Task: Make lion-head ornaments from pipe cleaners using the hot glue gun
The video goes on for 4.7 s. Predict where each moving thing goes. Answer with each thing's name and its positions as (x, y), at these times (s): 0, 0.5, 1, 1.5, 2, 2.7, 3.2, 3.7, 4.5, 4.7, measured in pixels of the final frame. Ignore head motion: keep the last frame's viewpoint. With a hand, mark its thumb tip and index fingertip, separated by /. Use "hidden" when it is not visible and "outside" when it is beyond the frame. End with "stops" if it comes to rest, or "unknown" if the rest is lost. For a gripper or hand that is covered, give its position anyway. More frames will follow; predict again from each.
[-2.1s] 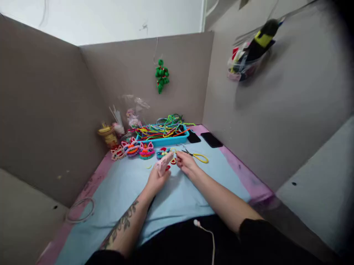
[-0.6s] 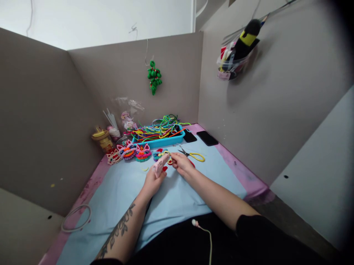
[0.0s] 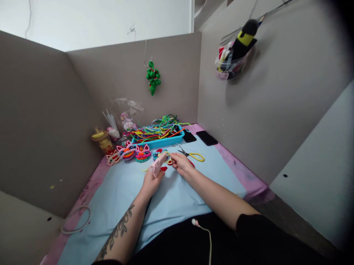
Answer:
pink hot glue gun: (159, 163) (158, 163) (157, 162) (158, 162) (159, 163) (161, 164) (159, 167) (103, 182) (100, 187) (100, 187)
small yellow pipe cleaner loop: (169, 156) (169, 155) (169, 155) (169, 154) (169, 154) (169, 155) (176, 145) (173, 149) (162, 168) (162, 169)
left hand: (166, 171)/(165, 156) (164, 170)/(163, 155) (164, 169)/(163, 155) (165, 170)/(164, 155) (166, 171)/(165, 156) (167, 172)/(167, 158) (161, 174)/(160, 168) (104, 188)/(99, 185) (162, 177)/(158, 165) (161, 177)/(158, 168)
right hand: (169, 154)/(172, 157) (170, 153)/(173, 156) (171, 153)/(174, 155) (171, 152)/(173, 154) (171, 152)/(173, 154) (171, 153)/(173, 155) (179, 147)/(180, 148) (176, 150)/(176, 151) (166, 165)/(165, 166) (165, 165)/(164, 166)

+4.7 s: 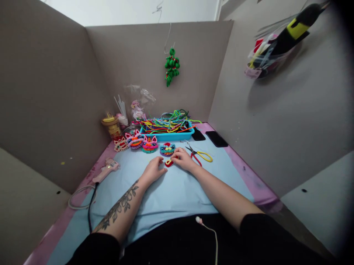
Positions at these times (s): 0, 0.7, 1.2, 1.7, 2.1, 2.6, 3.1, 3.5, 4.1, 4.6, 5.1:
left hand: (166, 170)/(164, 160) (165, 167)/(167, 162) (168, 169)/(170, 159) (170, 169)/(170, 161) (169, 170)/(170, 158) (160, 159)/(160, 152) (161, 158)/(161, 152) (163, 160)/(164, 155) (161, 160)/(163, 154) (163, 160)/(165, 159) (164, 162)/(166, 159)
right hand: (172, 159)/(171, 160) (172, 160)/(170, 160) (171, 160)/(169, 161) (171, 161)/(170, 161) (180, 152)/(176, 150) (213, 145)/(211, 151) (232, 174)/(223, 170) (232, 176)/(225, 173) (211, 165)/(212, 167) (184, 159)/(188, 161) (177, 159)/(175, 160)

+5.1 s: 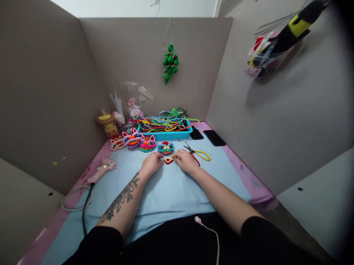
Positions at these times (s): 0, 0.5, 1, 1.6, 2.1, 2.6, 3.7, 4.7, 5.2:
left hand: (162, 161)/(163, 158) (162, 162)/(164, 163) (164, 164)/(166, 163) (163, 164)/(167, 163) (162, 164)/(164, 164) (162, 164)/(163, 162) (157, 155)/(157, 152) (160, 171)/(164, 166) (165, 160)/(166, 157)
right hand: (175, 158)/(173, 159) (169, 158)/(167, 159) (170, 160)/(167, 161) (171, 161)/(167, 163) (171, 162)/(167, 164) (169, 161)/(166, 158) (169, 159)/(164, 158) (172, 160)/(169, 158) (174, 160)/(169, 159)

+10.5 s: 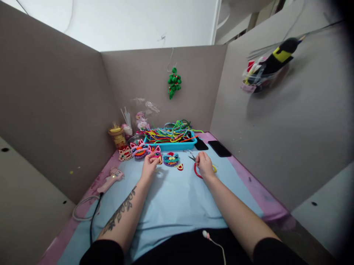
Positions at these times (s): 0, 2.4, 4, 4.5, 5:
small yellow pipe cleaner loop: (160, 159) (152, 160) hidden (153, 157) (156, 156)
red pipe cleaner ear piece: (160, 159) (152, 160) hidden (153, 157) (156, 156)
red lighter: (250, 66) (250, 66) hidden (268, 54) (229, 125)
left hand: (160, 158)/(155, 155) (150, 156)/(148, 159) unknown
right hand: (200, 152)/(198, 159) (172, 136)/(172, 137) (246, 52)/(251, 50) (272, 55)/(263, 49) unknown

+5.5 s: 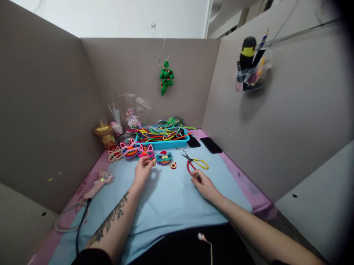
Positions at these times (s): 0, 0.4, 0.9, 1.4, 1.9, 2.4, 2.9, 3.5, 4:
small yellow pipe cleaner loop: (153, 162) (155, 162) (160, 163) (162, 164) (158, 161) (158, 162) (165, 167) (168, 164) (166, 163)
red pipe cleaner ear piece: (153, 162) (155, 162) (160, 163) (161, 164) (158, 161) (158, 162) (165, 167) (168, 164) (166, 163)
red lighter: (195, 175) (175, 160) (174, 164) (173, 165) (184, 157) (178, 161) (172, 163) (176, 160) (175, 160)
left hand: (154, 160)/(151, 158) (158, 163)/(155, 157) (160, 164)/(157, 157) (162, 165)/(159, 157) (159, 162)/(154, 156) (159, 161)/(155, 157) (165, 165)/(162, 161) (168, 170)/(168, 166) (167, 166)/(166, 167)
right hand: (192, 175)/(194, 175) (172, 159)/(176, 162) (169, 164)/(175, 160) (168, 166)/(173, 161) (180, 156)/(184, 156) (173, 162)/(176, 160) (166, 167)/(167, 166) (171, 163)/(173, 164) (174, 159)/(174, 162)

